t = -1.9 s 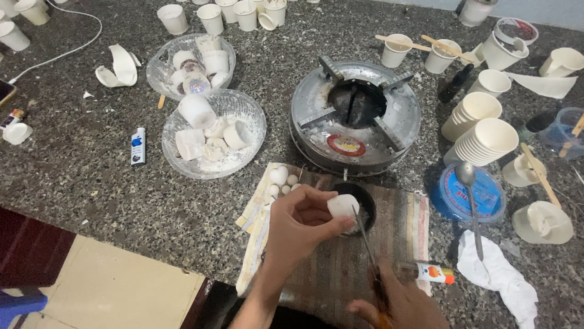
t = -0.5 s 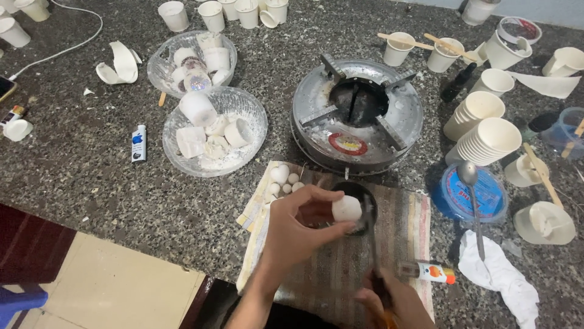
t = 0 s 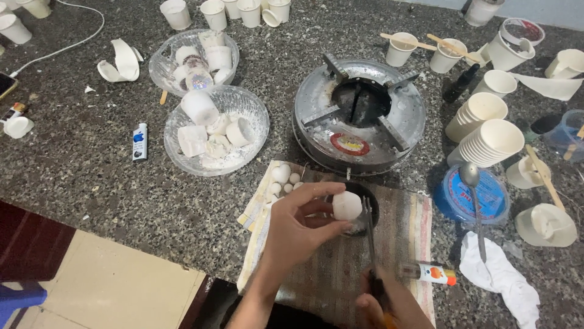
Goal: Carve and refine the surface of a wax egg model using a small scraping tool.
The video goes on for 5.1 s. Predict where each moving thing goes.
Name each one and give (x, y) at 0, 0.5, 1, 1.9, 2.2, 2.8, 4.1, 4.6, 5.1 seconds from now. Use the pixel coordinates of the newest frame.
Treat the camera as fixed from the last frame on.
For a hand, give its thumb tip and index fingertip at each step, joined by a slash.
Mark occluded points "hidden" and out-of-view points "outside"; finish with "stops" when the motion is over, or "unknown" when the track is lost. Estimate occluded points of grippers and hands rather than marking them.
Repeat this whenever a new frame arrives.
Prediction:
white wax egg model: (347, 206) (349, 207) (349, 209) (342, 203) (343, 200) (353, 202) (348, 197) (353, 199) (357, 216)
left hand: (352, 227)/(342, 190) (356, 226)/(347, 193) (361, 228)/(345, 200) (341, 207)/(345, 188) (340, 203)/(345, 184) (347, 204)/(352, 186) (354, 215)/(346, 186) (347, 205)/(356, 181) (357, 206)/(370, 195)
right hand: (358, 293)/(364, 297) (352, 301)/(365, 292) (351, 301)/(372, 260) (362, 304)/(371, 295) (367, 306)/(374, 293) (356, 298)/(371, 272) (361, 290)/(362, 282) (348, 290)/(370, 272) (348, 286)/(374, 261)

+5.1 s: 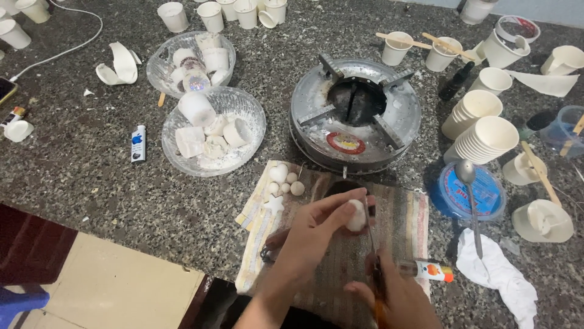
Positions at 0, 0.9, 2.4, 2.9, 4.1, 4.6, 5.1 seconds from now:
white wax egg model: (355, 215) (351, 209) (344, 204) (342, 204) (343, 202) (339, 200) (346, 205)
scissors with orange and black handles: (376, 265) (377, 261) (365, 269) (362, 273) (363, 274) (362, 273) (366, 273)
left hand: (355, 205)/(368, 193) (356, 218)/(351, 188) (346, 212)/(341, 188) (347, 212)/(340, 190) (346, 209)/(345, 188) (340, 205)/(340, 186) (347, 209)/(348, 191)
right hand: (348, 285)/(374, 260) (343, 298)/(373, 259) (339, 300)/(367, 253) (335, 292)/(363, 257) (334, 296)/(362, 263) (337, 290)/(358, 284) (339, 292)/(365, 269)

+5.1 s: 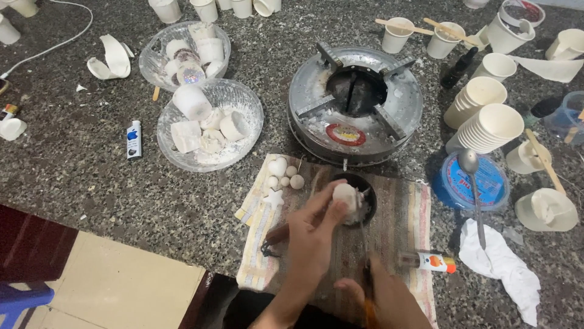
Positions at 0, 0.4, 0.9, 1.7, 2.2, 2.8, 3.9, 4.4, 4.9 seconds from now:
white wax egg model: (345, 197) (343, 198) (342, 197) (346, 198) (346, 199) (345, 197) (336, 181) (322, 177) (349, 183)
scissors with orange and black handles: (367, 265) (365, 270) (360, 268) (364, 267) (364, 266) (372, 263) (378, 270) (403, 261) (423, 232)
left hand: (346, 202)/(348, 184) (344, 203)/(343, 186) (345, 201)/(342, 183) (348, 202)/(347, 184) (348, 202)/(347, 182) (353, 209)/(338, 186) (350, 199)/(335, 176) (336, 193)/(319, 166) (360, 201)/(356, 179)
right hand: (340, 284)/(366, 260) (336, 295)/(370, 251) (337, 283)/(356, 275) (337, 292)/(359, 267) (338, 278)/(355, 280) (368, 272)/(346, 279) (397, 277)/(364, 298) (372, 280)/(410, 263) (425, 256)/(437, 216)

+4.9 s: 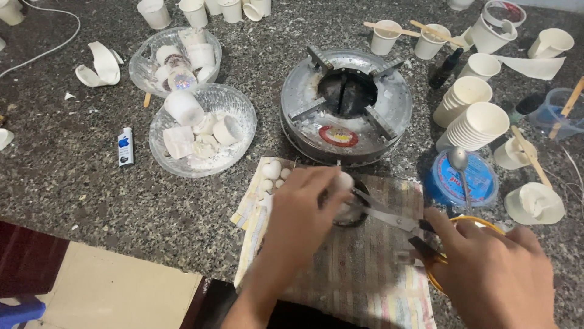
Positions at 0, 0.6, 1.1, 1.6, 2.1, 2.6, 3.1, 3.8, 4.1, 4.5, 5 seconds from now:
white wax egg model: (341, 183) (318, 175) (315, 190) (316, 190) (329, 194) (335, 195) stops
scissors with orange and black handles: (415, 229) (464, 231) (373, 174) (399, 161) (374, 166) (383, 260) (359, 266) (356, 272) stops
left hand: (353, 201)/(348, 179) (328, 189)/(320, 167) (325, 205)/(312, 178) (326, 204)/(313, 179) (335, 209)/(329, 182) (333, 205)/(332, 180) (336, 203)/(333, 180) (334, 203)/(332, 183) (336, 203)/(334, 183) (339, 206)/(336, 185) (334, 204)/(333, 184)
right hand: (418, 253)/(429, 213) (445, 251)/(471, 225) (390, 194)/(384, 178) (372, 185)/(394, 175) (356, 187)/(376, 182) (377, 292)/(362, 275) (337, 292)/(359, 267) (334, 289)/(358, 275) (335, 295)/(353, 272) (331, 288)/(356, 283) (332, 294)/(352, 280)

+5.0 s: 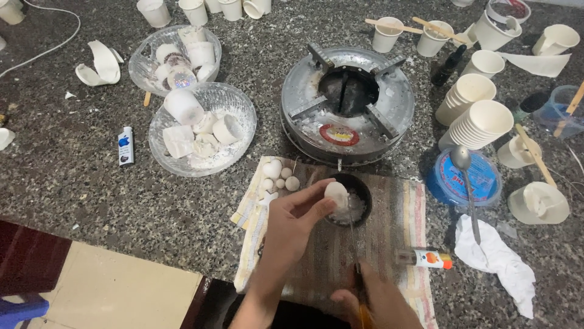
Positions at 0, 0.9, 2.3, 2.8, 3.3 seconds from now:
right hand: (332, 292)/(352, 278) (332, 284)/(355, 271) (329, 277)/(352, 281) (327, 292)/(358, 251) (329, 277)/(348, 272)

